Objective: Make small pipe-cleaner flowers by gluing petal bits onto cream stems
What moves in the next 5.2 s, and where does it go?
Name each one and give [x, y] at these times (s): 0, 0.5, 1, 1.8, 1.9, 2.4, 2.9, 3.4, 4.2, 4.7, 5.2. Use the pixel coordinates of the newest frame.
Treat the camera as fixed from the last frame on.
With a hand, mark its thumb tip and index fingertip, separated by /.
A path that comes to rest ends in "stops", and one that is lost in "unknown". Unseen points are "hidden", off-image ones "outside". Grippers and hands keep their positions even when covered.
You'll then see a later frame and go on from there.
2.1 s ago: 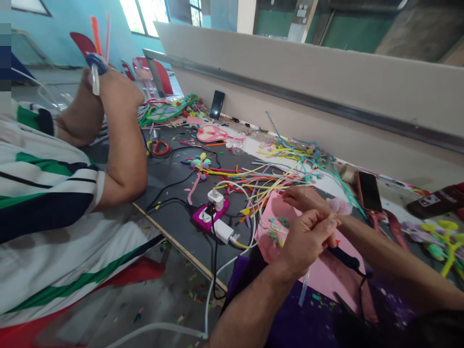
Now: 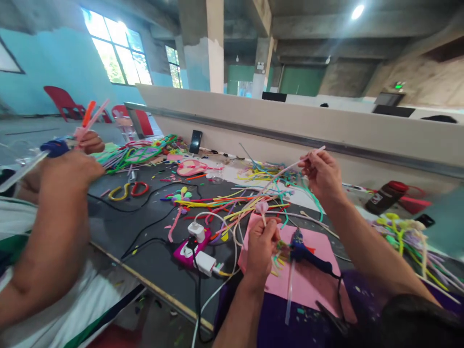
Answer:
pink flower on a cream stem: [265, 223] [273, 225] [280, 227] [285, 231] [286, 231] [281, 238] hidden hidden hidden hidden hidden
long pale pink pipe cleaner: [284, 172] [352, 293] [288, 266] [292, 279] [291, 276] [316, 269] [321, 279] [289, 265] [287, 257] [288, 260] [289, 260]
blue hot glue gun: [304, 252] [304, 252] [304, 252] [304, 252] [304, 252] [304, 252] [304, 252] [302, 248] [329, 227] [326, 229] [338, 222]
left hand: [277, 221]/[279, 223] [288, 226]/[287, 229] [294, 228]/[291, 234] [303, 236]/[296, 236] [302, 236]/[296, 236] [292, 235]/[290, 238] [316, 254]/[312, 248] [292, 235]/[295, 235] [289, 231]/[288, 229] [297, 239]/[297, 241] [297, 241]/[297, 242]
right hand: [310, 153]/[309, 157] [326, 204]/[327, 204] [300, 216]/[298, 220] [305, 222]/[303, 225] [307, 224]/[304, 226] [328, 226]/[323, 231] [331, 233]/[326, 240] [318, 264]/[314, 250] [348, 238]/[336, 234] [342, 231]/[335, 239] [352, 230]/[345, 237]

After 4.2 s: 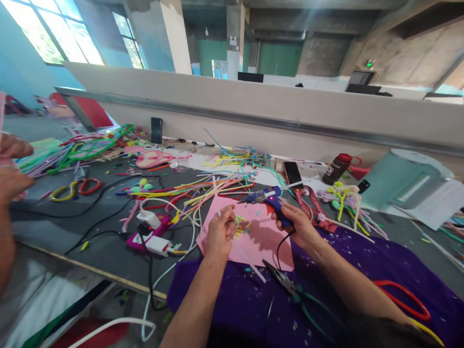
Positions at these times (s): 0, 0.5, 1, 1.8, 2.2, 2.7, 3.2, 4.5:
blue hot glue gun: [274, 202] [272, 204] [281, 196] [273, 199] [270, 202] [271, 198] [307, 205] [292, 215]
left hand: [230, 210]/[233, 208] [238, 216]/[241, 217] [238, 217]/[241, 218] [239, 217]/[241, 219] [238, 217]/[241, 220] [238, 218]/[241, 220] [230, 213]/[246, 218] [238, 213]/[247, 220]
right hand: [282, 208]/[275, 206] [279, 203]/[273, 211] [287, 201]/[279, 207] [284, 209]/[275, 202] [281, 211]/[273, 204] [281, 218]/[274, 203] [308, 220]/[304, 215] [302, 218]/[305, 212]

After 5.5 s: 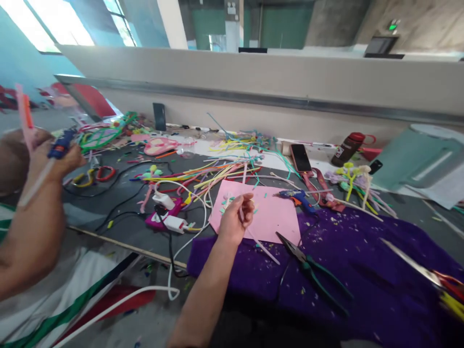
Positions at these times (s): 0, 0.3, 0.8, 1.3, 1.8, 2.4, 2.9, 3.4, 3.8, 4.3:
long pale pink pipe cleaner: [243, 218] [239, 232] [265, 268] [280, 264] [281, 265] [282, 271] [282, 276] [281, 280] [279, 278] [282, 275]
scissors with red and yellow handles: hidden hidden [320, 240] [315, 230] [311, 229] [306, 222] [305, 225] [309, 224] [315, 227] [306, 228]
left hand: [243, 198]/[251, 197] [242, 199]/[254, 202] [269, 229]/[277, 231] [284, 230]/[290, 234] [285, 231]/[292, 236] [286, 231]/[295, 239] [287, 231]/[297, 241] [286, 233]/[295, 242] [279, 230]/[287, 235] [282, 230]/[291, 237]

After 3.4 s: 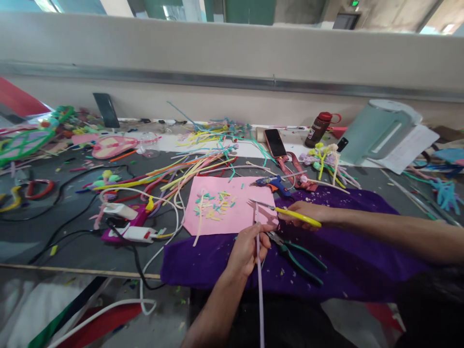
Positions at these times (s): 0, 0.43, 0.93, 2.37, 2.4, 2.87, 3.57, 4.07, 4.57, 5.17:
long pale pink pipe cleaner: [260, 271] [257, 269] [260, 266] [265, 267] [265, 267] [266, 266] [264, 252] [259, 259] [263, 254] [260, 242]
scissors with red and yellow handles: [281, 212] [286, 216] [278, 218] [281, 222] [282, 222] [279, 222] [276, 214] [286, 214] [280, 221] [277, 215]
left hand: [262, 224]/[272, 230] [255, 222]/[264, 225] [258, 221]/[267, 226] [260, 221]/[270, 226] [260, 221]/[270, 226] [263, 220]/[272, 223] [266, 224]/[276, 230] [257, 222]/[267, 226] [264, 222]/[272, 226] [263, 221]/[274, 226]
right hand: [277, 216]/[288, 223] [283, 223]/[290, 230] [271, 226]/[282, 232] [278, 230]/[284, 235] [277, 230]/[283, 235] [274, 231]/[281, 235] [275, 223]/[286, 228] [283, 222]/[290, 227] [278, 229]/[282, 234] [274, 222]/[284, 228]

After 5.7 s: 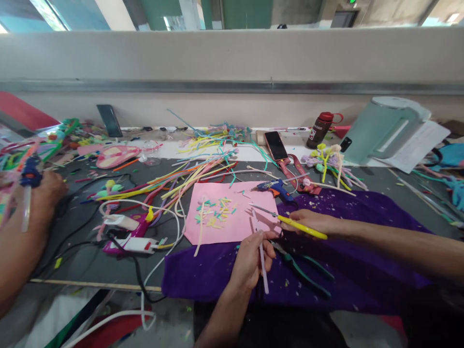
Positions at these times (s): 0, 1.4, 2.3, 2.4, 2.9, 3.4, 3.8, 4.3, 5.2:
long pale pink pipe cleaner: [262, 255] [259, 246] [252, 247] [253, 248] [254, 248] [257, 241] [255, 242] [251, 245] [257, 236]
scissors with red and yellow handles: [284, 219] [278, 225] [283, 231] [282, 231] [280, 232] [280, 226] [285, 222] [284, 235] [284, 230]
left hand: [265, 231]/[276, 236] [263, 232]/[274, 239] [255, 228]/[267, 233] [257, 228]/[268, 234] [258, 228]/[269, 235] [260, 231]/[273, 238] [258, 231]/[269, 237] [254, 230]/[265, 236] [262, 233]/[271, 242]
right hand: [281, 228]/[292, 233] [281, 238]/[288, 238] [279, 243]/[285, 244] [278, 244]/[282, 244] [275, 242]/[281, 245] [282, 237]/[291, 240] [281, 231]/[290, 235] [280, 249]/[284, 248] [287, 244]/[292, 245]

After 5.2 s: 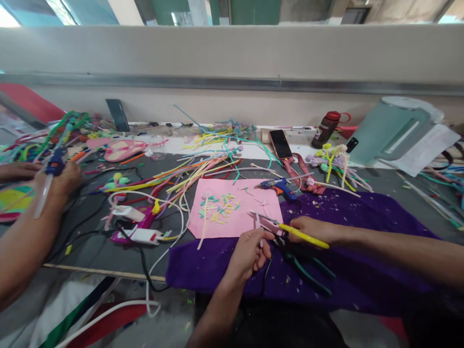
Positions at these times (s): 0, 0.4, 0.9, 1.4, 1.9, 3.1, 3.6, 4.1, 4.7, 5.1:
scissors with red and yellow handles: [286, 227] [290, 226] [283, 234] [286, 230] [289, 238] [299, 228] [318, 235] [351, 244] [331, 244] [331, 244]
left hand: [265, 229]/[273, 238] [256, 225]/[266, 230] [257, 226]/[268, 232] [262, 229]/[271, 238] [255, 225]/[264, 231] [255, 233]/[262, 238] [241, 225]/[248, 227] [248, 220]/[251, 209] [223, 255]/[228, 255] [204, 218]/[205, 221]
right hand: [289, 241]/[294, 242] [286, 241]/[291, 242] [280, 246]/[283, 245] [290, 244]/[294, 243] [289, 252]/[294, 251] [296, 239]/[305, 242] [319, 246]/[324, 239] [361, 255]/[350, 239] [323, 251]/[314, 243] [277, 241]/[273, 237]

